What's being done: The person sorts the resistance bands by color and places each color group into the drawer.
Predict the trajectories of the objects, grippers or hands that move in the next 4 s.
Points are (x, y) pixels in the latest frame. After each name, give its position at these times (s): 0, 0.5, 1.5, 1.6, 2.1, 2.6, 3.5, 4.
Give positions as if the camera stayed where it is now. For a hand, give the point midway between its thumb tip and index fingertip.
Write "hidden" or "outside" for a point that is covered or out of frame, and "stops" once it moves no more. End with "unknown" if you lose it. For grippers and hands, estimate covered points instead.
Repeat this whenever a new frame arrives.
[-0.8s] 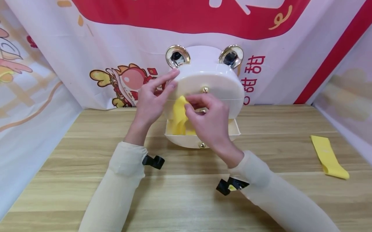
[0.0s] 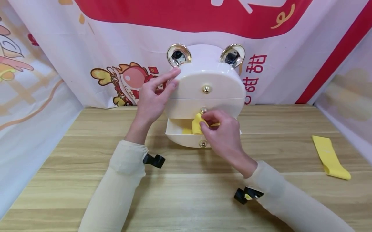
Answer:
yellow resistance band: (196, 126) (202, 127) (212, 128) (211, 128) (205, 128) stops
right hand: (197, 120) (206, 124) (222, 121) (223, 119) (227, 116) (253, 108) (313, 124) (319, 138)

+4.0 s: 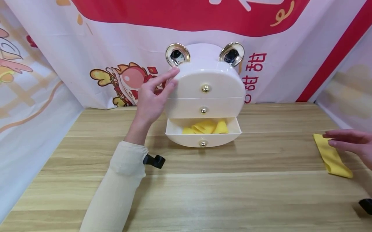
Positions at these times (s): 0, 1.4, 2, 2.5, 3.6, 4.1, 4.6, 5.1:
yellow resistance band: (331, 156) (330, 157) (328, 157) hidden (276, 120) (245, 110) (212, 111) (192, 112)
right hand: (320, 136) (312, 133) (312, 135) unknown

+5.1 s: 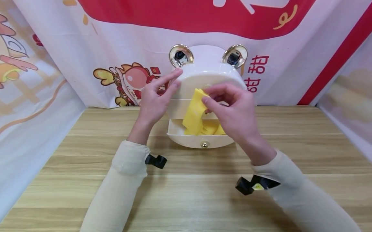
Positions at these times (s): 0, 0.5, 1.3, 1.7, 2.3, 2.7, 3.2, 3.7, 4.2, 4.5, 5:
yellow resistance band: (195, 113) (188, 114) (200, 128) (205, 130) (206, 130) (206, 126) (206, 126) (206, 126) (206, 126) (206, 126) hidden
white drawer with gold knob: (205, 137) (205, 137) (205, 137) (205, 137) (205, 137) (205, 137) (205, 137) (205, 137) (204, 130) (204, 129) (204, 127)
right hand: (199, 94) (188, 97) (205, 119) (213, 124) (223, 123) (212, 139) (200, 146) (199, 143) (199, 135) (199, 133) (198, 131)

